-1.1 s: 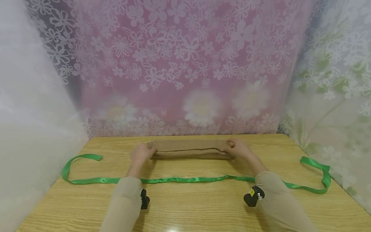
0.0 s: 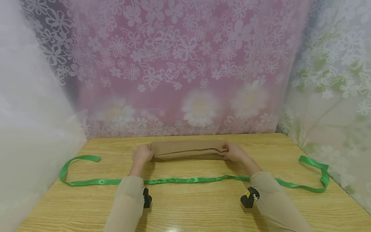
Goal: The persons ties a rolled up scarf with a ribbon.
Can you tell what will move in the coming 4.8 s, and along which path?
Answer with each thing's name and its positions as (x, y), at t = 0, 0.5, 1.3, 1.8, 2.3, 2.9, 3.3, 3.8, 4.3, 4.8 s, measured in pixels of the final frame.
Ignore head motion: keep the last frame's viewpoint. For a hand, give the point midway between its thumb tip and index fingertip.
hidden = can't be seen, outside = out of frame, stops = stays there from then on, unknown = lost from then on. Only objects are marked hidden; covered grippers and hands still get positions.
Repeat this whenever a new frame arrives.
tan rolled scarf: (188, 150) (189, 150) (192, 152) (193, 154) (193, 156) (194, 158) (194, 161) (194, 163) (193, 166) (193, 168)
left hand: (156, 154) (154, 154) (155, 150) (158, 145) (160, 139) (165, 139) (170, 135) (176, 133) (182, 132) (189, 132)
right hand: (226, 152) (229, 148) (232, 143) (234, 141) (233, 142) (230, 142) (229, 145) (224, 149) (219, 156) (216, 161)

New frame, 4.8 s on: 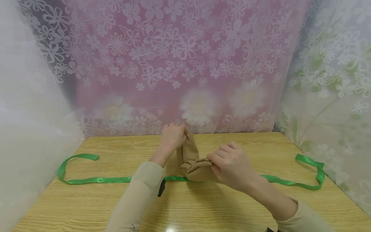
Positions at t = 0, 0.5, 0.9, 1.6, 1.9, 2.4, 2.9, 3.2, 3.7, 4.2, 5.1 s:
tan rolled scarf: (192, 166) (192, 168) (192, 168) (190, 167) (190, 167) (192, 171) (193, 172) (193, 173) stops
left hand: (188, 131) (190, 133) (191, 131) (192, 131) (190, 135) (190, 141) (190, 144) (191, 147) (191, 145) (191, 150) (189, 149)
right hand: (214, 159) (212, 162) (208, 164) (198, 171) (191, 183) (187, 200) (186, 207) (187, 208) (190, 213) (192, 213) (195, 229)

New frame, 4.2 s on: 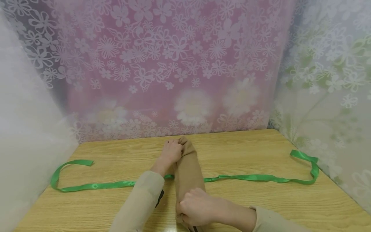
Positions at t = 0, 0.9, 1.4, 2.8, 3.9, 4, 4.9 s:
left hand: (186, 151) (185, 150) (184, 150) (166, 173) (171, 179) (172, 178) (160, 172)
right hand: (188, 215) (191, 231) (192, 230) (224, 176) (224, 176) (224, 176) (234, 172)

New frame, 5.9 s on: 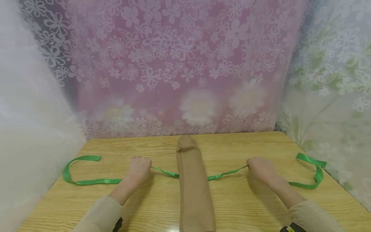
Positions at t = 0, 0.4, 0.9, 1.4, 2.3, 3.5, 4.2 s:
left hand: (149, 168) (144, 166) (142, 166) (146, 156) (153, 146) (173, 141) (184, 140)
right hand: (253, 170) (260, 168) (258, 158) (255, 147) (251, 137) (233, 134) (216, 142)

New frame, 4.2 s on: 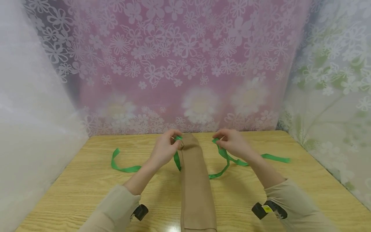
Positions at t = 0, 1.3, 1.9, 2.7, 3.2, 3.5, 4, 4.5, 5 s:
green satin ribbon: (213, 176) (196, 161) (196, 153) (195, 151) (195, 151) (194, 151) (192, 153) stops
left hand: (186, 138) (199, 140) (201, 140) (198, 141) (195, 142) (193, 143) (183, 144) (174, 148) (166, 152)
right hand: (218, 140) (197, 145) (197, 143) (197, 143) (199, 143) (201, 143) (207, 143) (215, 142) (225, 143)

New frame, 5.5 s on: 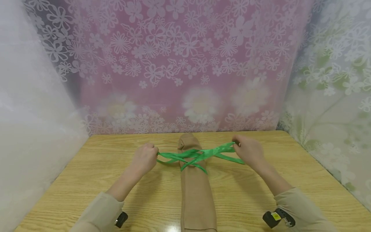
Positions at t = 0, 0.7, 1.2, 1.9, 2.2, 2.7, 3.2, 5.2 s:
left hand: (160, 155) (145, 154) (136, 153) (121, 153) (114, 154) (104, 156) (98, 162) (123, 164)
right hand: (237, 143) (248, 142) (256, 145) (272, 142) (279, 141) (287, 141) (295, 146) (275, 160)

